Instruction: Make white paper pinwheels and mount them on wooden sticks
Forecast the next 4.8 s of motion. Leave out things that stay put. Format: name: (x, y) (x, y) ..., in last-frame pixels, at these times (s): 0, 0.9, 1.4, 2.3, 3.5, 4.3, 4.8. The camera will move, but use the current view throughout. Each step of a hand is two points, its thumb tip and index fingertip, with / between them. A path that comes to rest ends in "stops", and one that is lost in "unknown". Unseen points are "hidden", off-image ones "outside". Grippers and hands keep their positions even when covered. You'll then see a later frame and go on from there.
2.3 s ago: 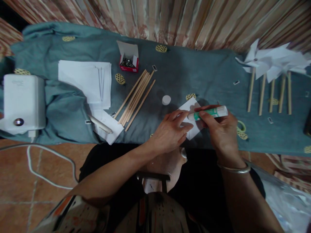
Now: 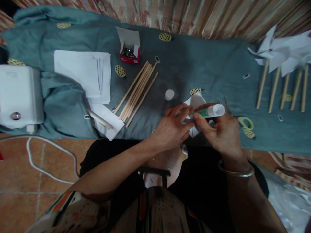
green and white glue stick: (210, 112) (213, 110) (213, 109) (208, 109) (217, 111) (210, 111) (208, 112)
white glue stick cap: (169, 95) (169, 95) (169, 95) (169, 95) (176, 96) (189, 103) (192, 107)
white paper pinwheel sheet: (195, 115) (195, 114) (195, 114) (197, 115) (213, 125) stops
left hand: (188, 129)/(194, 124) (187, 130)/(192, 125) (187, 129)/(193, 125) (187, 130)/(195, 124) (178, 98)/(177, 90) (193, 108)/(188, 98) (193, 115)/(191, 102)
right hand: (194, 114)/(196, 112) (197, 113)/(199, 110) (197, 111)/(198, 108) (194, 112)/(196, 111) (228, 109)/(220, 109) (220, 111)/(217, 108) (218, 112)/(212, 108)

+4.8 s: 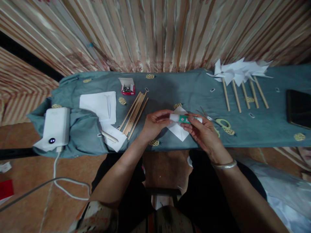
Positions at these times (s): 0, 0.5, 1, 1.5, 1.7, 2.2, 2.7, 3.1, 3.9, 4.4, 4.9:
green and white glue stick: (188, 119) (177, 114) (157, 105) stops
white glue stick cap: (174, 117) (164, 115) (154, 113) (146, 111) stops
white paper pinwheel sheet: (180, 127) (180, 127) (180, 123) (182, 122) (182, 123) (181, 120) (181, 119) stops
left hand: (174, 122)/(173, 114) (170, 117)/(168, 111) (165, 124)/(168, 118) (178, 136)/(177, 134) (177, 136)/(177, 134) (178, 133)/(179, 131) (178, 132)/(180, 131) (177, 131)/(180, 131) (176, 130)/(179, 131) (177, 132)/(180, 131) (173, 129)/(174, 130)
right hand: (189, 117)/(188, 116) (185, 117)/(184, 114) (189, 129)/(184, 125) (189, 131)/(183, 126) (189, 132)/(183, 127) (182, 131)/(182, 131) (182, 129)/(182, 128) (183, 129)/(182, 128) (185, 131)/(177, 122) (184, 131)/(176, 123) (189, 124)/(184, 115)

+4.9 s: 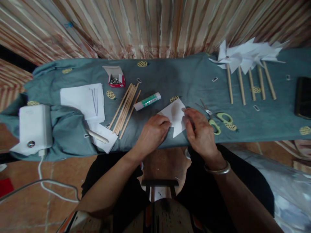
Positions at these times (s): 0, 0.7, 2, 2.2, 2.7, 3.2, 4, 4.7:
white paper pinwheel sheet: (175, 116) (172, 122) (173, 123) (173, 123) (173, 123) stops
left hand: (169, 126)/(171, 126) (176, 139)/(173, 131) (171, 139)/(172, 136) (171, 140)/(175, 134) (172, 138)/(174, 136) (171, 138)/(174, 136) (171, 138)/(174, 135) (171, 137)/(173, 133)
right hand: (187, 121)/(181, 110) (187, 128)/(182, 119) (178, 131)/(176, 131) (177, 129)/(175, 131) (176, 129)/(176, 131) (176, 129)/(176, 131) (176, 131)/(168, 127) (182, 131)/(173, 125)

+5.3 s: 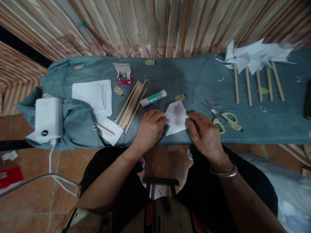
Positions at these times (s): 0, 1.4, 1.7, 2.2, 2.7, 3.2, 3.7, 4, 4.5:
left hand: (164, 123)/(168, 121) (176, 135)/(174, 134) (177, 135)/(174, 134) (175, 135)/(174, 135) (176, 137)/(178, 130) (174, 136)/(175, 134) stops
right hand: (189, 122)/(185, 115) (188, 127)/(184, 125) (190, 129)/(183, 125) (184, 135)/(180, 130) (181, 128)/(179, 129) (177, 126)/(176, 127) (177, 126)/(176, 127) (177, 126)/(175, 125) (180, 129)/(171, 124)

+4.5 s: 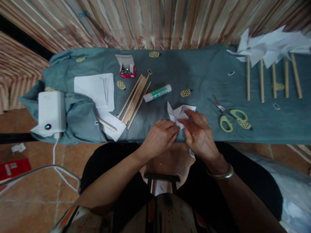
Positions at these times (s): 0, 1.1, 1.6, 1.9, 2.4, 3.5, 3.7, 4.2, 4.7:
left hand: (178, 132)/(179, 130) (176, 130)/(177, 128) (169, 122)/(171, 120) (180, 128)/(179, 121) (182, 130)/(180, 131) (182, 136)/(185, 129) (182, 136)/(185, 132) stops
right hand: (184, 126)/(175, 121) (192, 116)/(189, 104) (195, 116)/(194, 110) (196, 117)/(195, 111) (202, 118)/(194, 112) (189, 125)/(188, 126) (188, 125)/(187, 126) stops

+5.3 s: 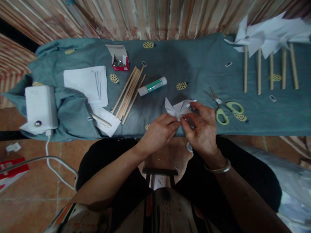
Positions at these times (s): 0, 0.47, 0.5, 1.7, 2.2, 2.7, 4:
left hand: (179, 128)/(181, 126) (179, 128)/(181, 126) (179, 128)/(181, 126) (166, 114)/(173, 112) (172, 115)/(174, 116) (155, 114)/(168, 104) (185, 116)/(179, 110)
right hand: (182, 120)/(179, 118) (181, 120)/(175, 117) (181, 120)/(175, 117) (184, 121)/(174, 115) (184, 122)/(173, 114) (184, 123)/(175, 114) (188, 125)/(176, 111)

